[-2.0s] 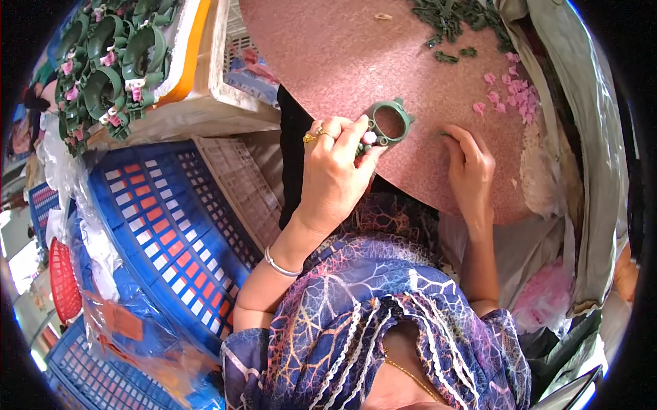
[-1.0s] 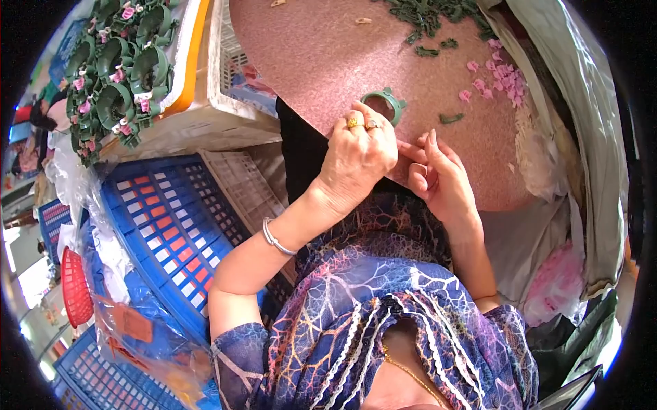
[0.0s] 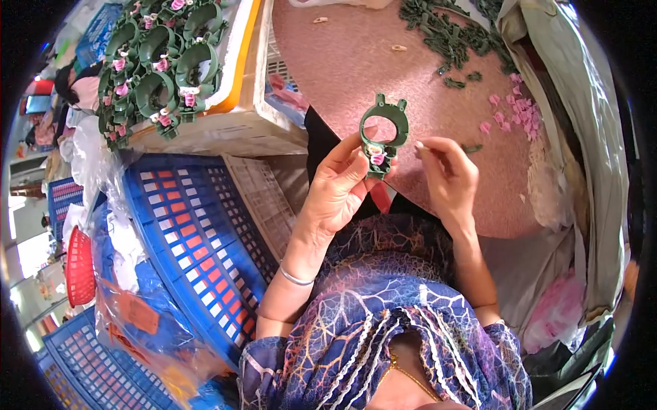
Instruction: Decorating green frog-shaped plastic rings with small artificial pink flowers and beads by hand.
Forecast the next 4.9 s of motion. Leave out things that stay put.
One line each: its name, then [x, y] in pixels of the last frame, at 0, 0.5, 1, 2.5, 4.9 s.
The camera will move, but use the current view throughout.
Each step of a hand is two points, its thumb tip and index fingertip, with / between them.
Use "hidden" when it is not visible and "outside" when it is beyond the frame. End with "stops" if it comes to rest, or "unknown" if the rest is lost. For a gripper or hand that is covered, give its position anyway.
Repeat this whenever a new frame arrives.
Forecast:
green frog-shaped ring with pink flower: [383, 128] [408, 141] [399, 139] [420, 164] [418, 164]
tiny cream plastic piece: [419, 146] [406, 163] hidden hidden [423, 187]
left hand: [364, 154]/[374, 127] [400, 181]/[395, 143] [378, 169]/[388, 135] [398, 193]/[400, 156] [400, 192]/[409, 163]
right hand: [424, 153]/[423, 146] [413, 170]/[412, 162] [426, 171]/[431, 170] [407, 193]/[409, 189] [436, 168]/[436, 158]

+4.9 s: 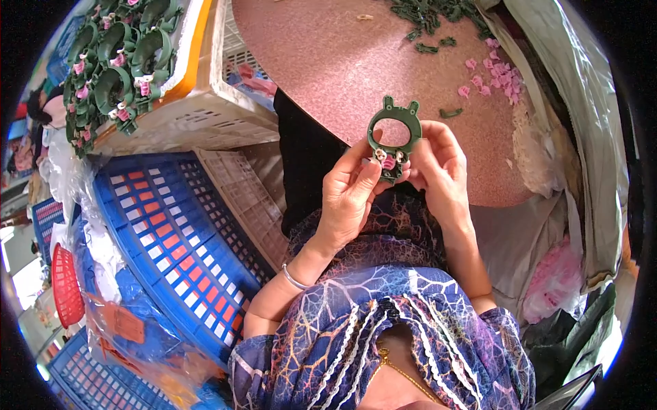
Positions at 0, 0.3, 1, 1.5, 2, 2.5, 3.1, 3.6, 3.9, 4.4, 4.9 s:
green frog-shaped ring with pink flower: [393, 132] [399, 133] [400, 124] [380, 153] [370, 153] [378, 139] [393, 121] [399, 120] [402, 121] [398, 119] [399, 115]
small curved green plastic piece: [451, 113] [451, 113] [451, 113] [451, 113] [451, 113] [451, 113] [451, 120] [412, 149] [410, 147] [410, 138] [409, 128]
tiny cream plastic piece: [401, 157] [386, 157] hidden hidden hidden hidden hidden hidden hidden hidden hidden
left hand: [376, 163]/[383, 132] [379, 167]/[372, 131] [384, 173]/[398, 146] [344, 169]/[361, 163] [346, 159]/[362, 156] [385, 154]/[374, 127] [387, 149]/[381, 124] [393, 151]/[385, 123] [395, 155]/[389, 124] [395, 155]/[388, 123] [391, 145]/[386, 116]
right hand: [413, 136]/[413, 126] [402, 156]/[407, 129] [428, 137]/[413, 136] [404, 124]/[404, 119] [353, 116]/[356, 96] [375, 95]/[367, 67] [447, 131]/[450, 114] [416, 156]/[417, 146] [416, 152]/[419, 145] [414, 141]/[417, 133] [423, 50]/[425, 39]

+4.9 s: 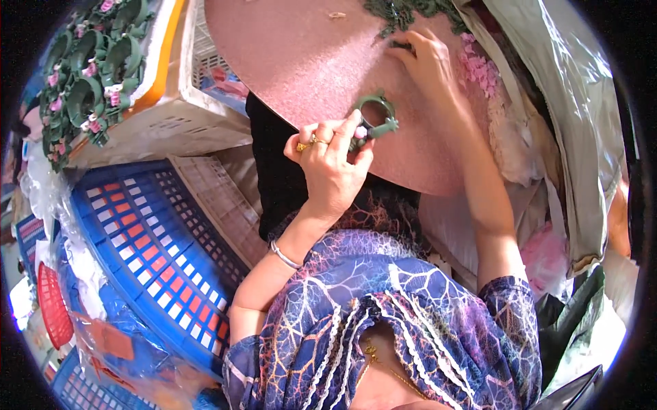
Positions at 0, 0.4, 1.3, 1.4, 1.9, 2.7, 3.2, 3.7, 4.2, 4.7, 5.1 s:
green frog-shaped ring with pink flower: [374, 115] [374, 118] [376, 122] [375, 122] [381, 121] [377, 109] [296, 49] hidden hidden hidden hidden
small curved green plastic piece: [400, 45] [399, 92] [365, 107] [361, 108] [367, 106] hidden hidden hidden hidden hidden hidden
left hand: [366, 146]/[360, 116] [369, 146]/[348, 112] [378, 151]/[358, 113] [377, 151]/[358, 113] [380, 150]/[361, 111] [380, 153]/[364, 117] [262, 80]/[272, 55] unknown
right hand: [398, 48]/[401, 37] [406, 79]/[395, 79] [380, 120]/[386, 110] [375, 116]/[381, 105] [387, 114]/[386, 100] [414, 39]/[410, 16] [427, 60]/[414, 48] [407, 54]/[396, 49] [396, 63]/[390, 54] [432, 55]/[432, 31] [431, 57]/[428, 48]

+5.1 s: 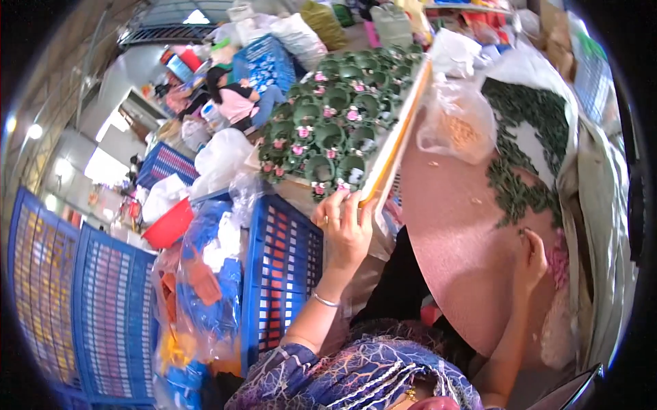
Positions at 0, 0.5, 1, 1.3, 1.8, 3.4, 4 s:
left hand: [374, 204]/[365, 197] [465, 205]/[464, 191] [498, 221]/[499, 218] [396, 288]/[392, 274] [346, 337]/[344, 333] unknown
right hand: [528, 243]/[528, 234] [518, 240]/[518, 230] [513, 248]/[513, 239] [503, 240]/[500, 239] [479, 260]/[468, 247] outside [365, 384]/[350, 382]

